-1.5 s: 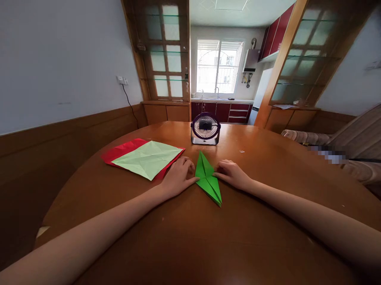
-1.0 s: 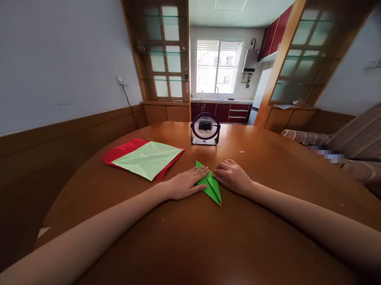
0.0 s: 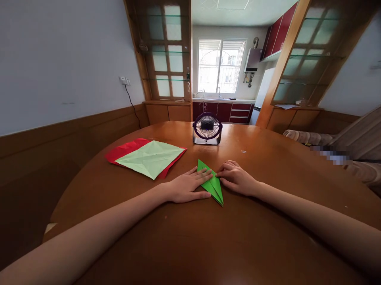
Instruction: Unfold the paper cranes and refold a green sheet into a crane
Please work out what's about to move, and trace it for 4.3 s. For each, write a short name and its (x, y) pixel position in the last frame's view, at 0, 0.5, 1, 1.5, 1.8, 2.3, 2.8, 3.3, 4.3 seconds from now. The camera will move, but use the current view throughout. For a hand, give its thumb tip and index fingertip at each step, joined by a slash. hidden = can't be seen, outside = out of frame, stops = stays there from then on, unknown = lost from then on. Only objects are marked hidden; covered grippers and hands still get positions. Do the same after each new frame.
bright green folded origami paper: (211, 183) (211, 183) (211, 183) (209, 182) (208, 180) (210, 169) (206, 174) (206, 177) (211, 176)
left hand: (210, 195)/(215, 176) (210, 176)/(215, 170) (208, 176)/(216, 169) (206, 177)/(213, 168) (205, 177)/(208, 167) (207, 178)/(209, 170) (204, 168)/(198, 169) (219, 184)/(215, 168) (205, 183)/(210, 181)
right hand: (220, 180)/(214, 180) (221, 184)/(214, 184) (224, 192)/(213, 194) (220, 198)/(214, 193) (217, 200)/(212, 185) (228, 166)/(227, 169) (223, 172)/(220, 165) (222, 176)/(222, 179) (223, 183)/(225, 189)

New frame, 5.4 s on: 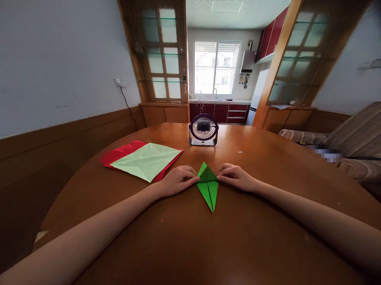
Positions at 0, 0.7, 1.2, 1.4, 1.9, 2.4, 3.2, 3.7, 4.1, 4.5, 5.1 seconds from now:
bright green folded origami paper: (208, 185) (207, 183) (208, 186) (208, 186) (208, 186) (208, 186) (209, 186) (208, 185) (208, 183) (213, 186) (217, 177)
left hand: (199, 180)/(200, 184) (199, 178)/(193, 179) (207, 185)/(209, 172) (208, 187)/(209, 171) (207, 176)/(209, 174) (209, 176)/(213, 169) (210, 179)/(215, 169) (207, 180)/(204, 161) (210, 178)/(204, 165) (210, 176)/(211, 169) (215, 174)/(210, 160)
right hand: (218, 178)/(215, 182) (216, 176)/(217, 176) (214, 179)/(207, 175) (214, 179)/(207, 176) (215, 180)/(212, 180) (217, 182)/(211, 183) (222, 185)/(214, 185) (222, 183)/(216, 185) (218, 181)/(216, 177) (218, 179)/(219, 179) (223, 172)/(223, 168)

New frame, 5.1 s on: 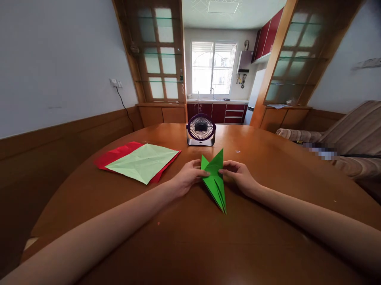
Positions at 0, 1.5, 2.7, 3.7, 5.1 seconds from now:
bright green folded origami paper: (214, 178) (219, 194) (212, 184) stops
left hand: (212, 175)/(207, 160) (211, 168)/(207, 169) (197, 166)/(198, 167) (206, 182)/(203, 176) (210, 191)/(217, 179)
right hand: (220, 173)/(219, 168) (216, 178)/(211, 172) (207, 171)/(205, 170) (214, 173)/(210, 173) (222, 185)/(216, 178)

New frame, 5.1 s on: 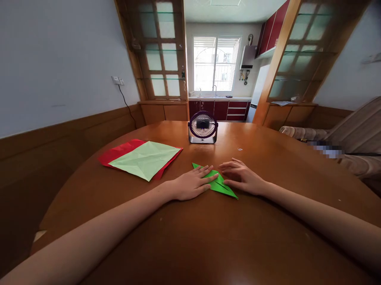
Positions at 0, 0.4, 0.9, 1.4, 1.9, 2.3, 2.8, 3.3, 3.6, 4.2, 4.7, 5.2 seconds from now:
bright green folded origami paper: (215, 181) (215, 181) (215, 181) (215, 181) (215, 181) (214, 182) (213, 180) (209, 181) (205, 181) (207, 183) stops
left hand: (212, 188)/(219, 177) (213, 189)/(222, 181) (213, 190)/(221, 180) (213, 188)/(224, 182) (213, 189)/(224, 183) (214, 190)/(225, 184) (213, 192)/(219, 175) (205, 193)/(208, 183) (206, 193)/(202, 187) (206, 192)/(203, 191) (206, 192)/(204, 193) (206, 186)/(200, 190)
right hand: (225, 183)/(219, 175) (232, 191)/(221, 193) (243, 199)/(231, 204) (242, 184)/(231, 187) (238, 191)/(230, 197) (244, 197)/(241, 207) (237, 204)/(228, 203) (229, 196)/(222, 192) (214, 191)/(210, 188) (215, 190)/(217, 192) (214, 191)/(212, 193) (211, 187)/(218, 189)

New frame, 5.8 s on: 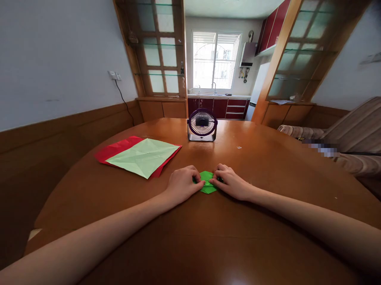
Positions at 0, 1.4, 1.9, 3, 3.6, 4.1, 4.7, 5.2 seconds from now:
left hand: (203, 182)/(199, 186) (204, 183)/(201, 181) (199, 185)/(206, 182) (190, 189)/(204, 193) (187, 187)/(194, 193) (195, 185)/(198, 190) (206, 187)/(204, 182) (207, 190)/(212, 186)
right hand: (211, 181)/(216, 184) (211, 183)/(216, 185) (212, 183)/(216, 185) (220, 193)/(211, 193) (227, 190)/(222, 194) (228, 187)/(225, 192) (227, 199)/(218, 198) (223, 185)/(213, 182)

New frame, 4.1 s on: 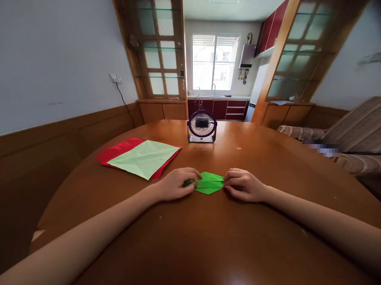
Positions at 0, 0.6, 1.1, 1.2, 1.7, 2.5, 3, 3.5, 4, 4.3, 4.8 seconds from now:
left hand: (195, 185)/(198, 190) (206, 188)/(204, 183) (206, 191)/(212, 186) (203, 188)/(211, 186) (204, 186)/(211, 184) (210, 190)/(207, 192) (209, 192)/(207, 194) (208, 188)/(205, 193) (207, 186)/(205, 189) stops
right hand: (228, 188)/(225, 192) (226, 199)/(218, 198) (222, 185)/(213, 183) (222, 188)/(213, 184) (221, 196)/(210, 185) (221, 190)/(220, 192) (220, 191)/(220, 193) (217, 185)/(222, 189) stops

